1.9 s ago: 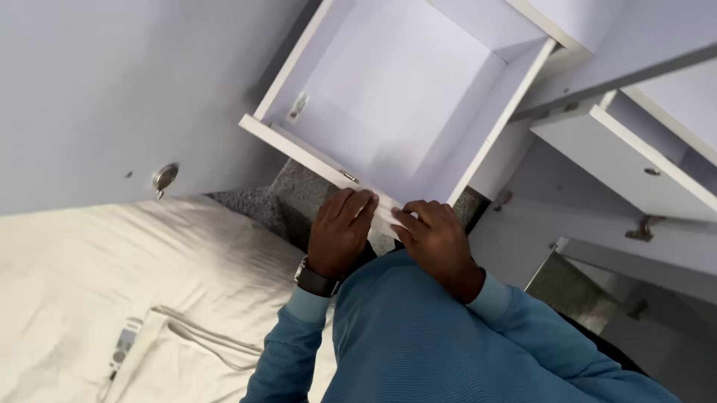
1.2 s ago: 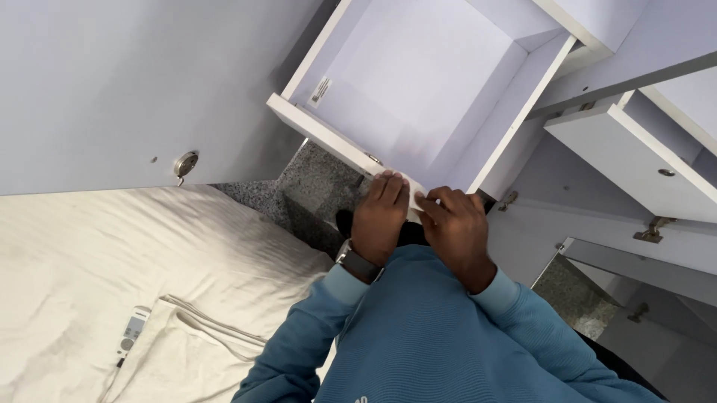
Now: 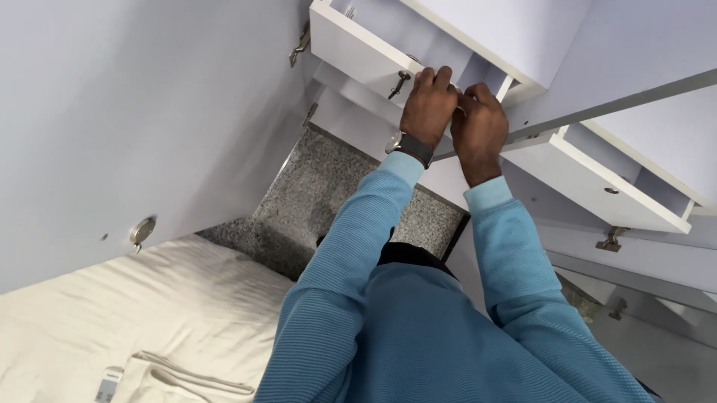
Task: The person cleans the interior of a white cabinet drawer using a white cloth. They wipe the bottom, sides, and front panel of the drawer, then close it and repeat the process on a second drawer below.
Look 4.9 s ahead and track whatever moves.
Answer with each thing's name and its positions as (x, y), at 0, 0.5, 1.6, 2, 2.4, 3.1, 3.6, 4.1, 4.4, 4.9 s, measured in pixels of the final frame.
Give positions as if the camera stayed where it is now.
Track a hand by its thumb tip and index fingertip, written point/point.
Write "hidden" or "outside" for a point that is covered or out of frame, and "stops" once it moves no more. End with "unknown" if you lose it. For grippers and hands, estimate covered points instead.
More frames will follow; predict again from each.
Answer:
white cabinet drawer: (392, 58) (395, 27) (418, 68) (393, 91) (380, 91) stops
white cloth: (459, 101) (469, 50) (484, 92) (454, 118) (423, 138) (353, 228) (445, 144) (540, 30) (550, 25) (550, 25)
keys with black heads: (399, 84) (399, 84) (399, 84) (399, 84) (399, 84) (399, 84) (399, 84) (409, 83) (414, 83) (422, 82)
left hand: (445, 96)/(444, 92) (450, 65)/(450, 58) (452, 115)/(466, 93) (425, 148)/(430, 115) (411, 156)/(411, 121) (330, 215)/(345, 209) (329, 234)/(335, 253) (448, 85)/(446, 38) (453, 74)/(445, 28) (417, 84)/(411, 89)
right hand: (460, 104)/(457, 98) (463, 69)/(463, 68) (473, 115)/(478, 107) (461, 126)/(462, 124) (432, 138)/(439, 136) (357, 217)/(360, 214) (435, 154)/(437, 149) (481, 66)/(515, 41) (420, 120)/(426, 115) (422, 81)/(408, 85)

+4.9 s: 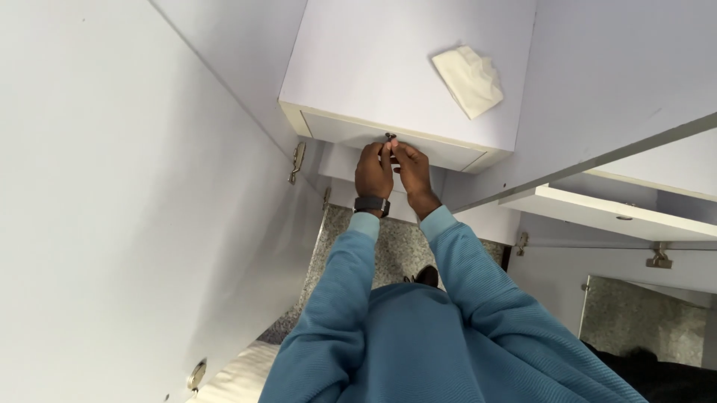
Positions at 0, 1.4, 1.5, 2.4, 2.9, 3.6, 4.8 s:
keys with black heads: (390, 142) (388, 143) (389, 142) (387, 145) (377, 157) (358, 176) hidden
left hand: (388, 144)/(387, 148) (383, 148)/(378, 154) (383, 150)/(376, 154) (386, 148)/(376, 147) (377, 156)/(369, 161) (351, 165)/(352, 166) (313, 95)/(303, 84)
right hand: (392, 141)/(383, 145) (381, 144)/(388, 154) (382, 143)/(388, 154) (384, 143)/(386, 156) (375, 154)/(375, 168) (358, 178)/(355, 169) (403, 128)/(411, 116)

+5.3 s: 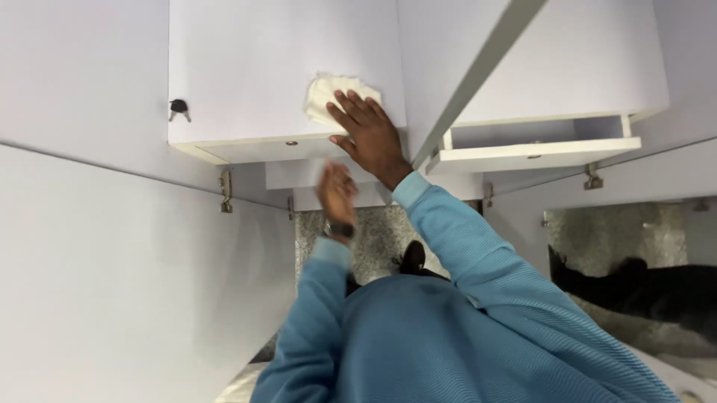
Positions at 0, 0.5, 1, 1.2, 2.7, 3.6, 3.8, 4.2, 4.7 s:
white cloth: (338, 101) (340, 171) (539, 30) outside outside outside outside outside (523, 90)
left hand: (326, 164)/(342, 168) (410, 287)/(417, 282) (465, 153)/(448, 150) (489, 89)/(493, 47) (434, 11)/outside (442, 2)/outside (434, 11)/outside (423, 42)/(393, 20) (456, 124)/(450, 125)
right hand: (329, 141)/(329, 103) (354, 170)/(341, 160) (534, 63)/(516, 43) (533, 22)/outside (441, 7)/outside outside outside (424, 38)/(427, 3) (478, 121)/(480, 87)

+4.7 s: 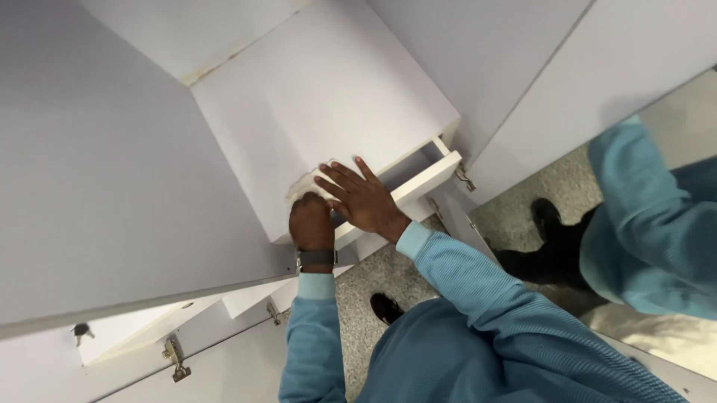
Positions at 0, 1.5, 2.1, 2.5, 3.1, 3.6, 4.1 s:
white cabinet drawer: (401, 182) (401, 182) (401, 182) (401, 182) (401, 182) (388, 205) (390, 209)
white cloth: (313, 186) (427, 154) (427, 180) (425, 177) (426, 189) (432, 183) (451, 218)
left hand: (328, 203)/(323, 206) (430, 174)/(429, 170) (431, 205)/(429, 193) (425, 200)/(424, 199) (435, 210)/(430, 198) (438, 205)/(429, 192) (454, 238)/(451, 224)
right hand: (327, 203)/(315, 177) (452, 169)/(446, 144) (445, 196)/(435, 185) (441, 196)/(433, 186) (449, 200)/(436, 191) (447, 196)/(431, 185) (463, 224)/(457, 217)

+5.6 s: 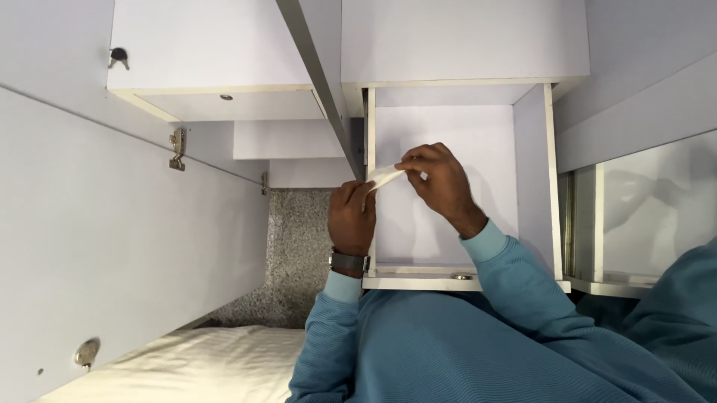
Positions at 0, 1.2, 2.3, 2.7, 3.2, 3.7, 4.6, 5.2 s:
white cloth: (384, 177) (391, 105) (396, 117) (387, 111) (374, 145) (362, 149) (354, 227) (361, 228)
left hand: (372, 192)/(370, 184) (389, 119)/(379, 103) (390, 128)/(389, 104) (389, 118)/(383, 113) (379, 153)/(371, 149) (363, 160)/(354, 154) (347, 226)/(348, 230) (342, 232)/(334, 217)
right hand: (407, 174)/(398, 167) (396, 120)/(392, 102) (404, 129)/(397, 108) (388, 107)/(392, 109) (371, 139)/(379, 140) (356, 138)/(366, 143) (351, 226)/(370, 232) (374, 224)/(377, 212)

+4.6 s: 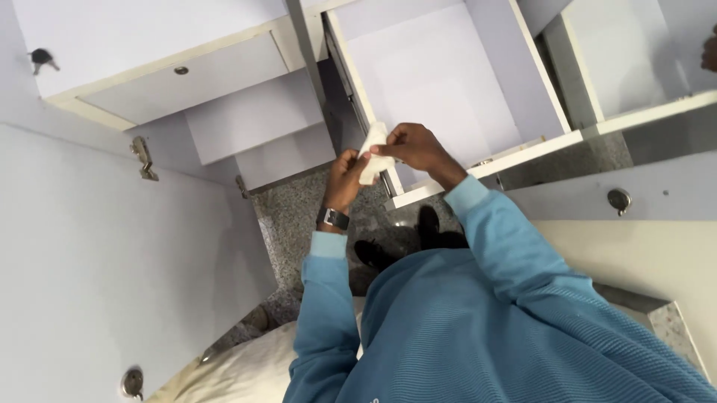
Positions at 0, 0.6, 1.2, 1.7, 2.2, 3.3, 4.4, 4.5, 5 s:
white cloth: (375, 153) (392, 142) (377, 191) (365, 193) (377, 190) (402, 149) (552, 55) (552, 54) outside
left hand: (368, 153)/(368, 159) (371, 155)/(357, 145) (384, 221)/(383, 211) (354, 201)/(355, 195) (366, 195)/(355, 191) (396, 154)/(382, 140) (550, 71)/(553, 66) (546, 71)/(543, 69) outside
right hand: (373, 152)/(392, 153) (408, 130)/(408, 117) (406, 207)/(401, 212) (368, 179)/(362, 165) (388, 178)/(393, 167) (401, 150)/(398, 128) (570, 70)/(573, 48) (568, 63)/(573, 42) outside

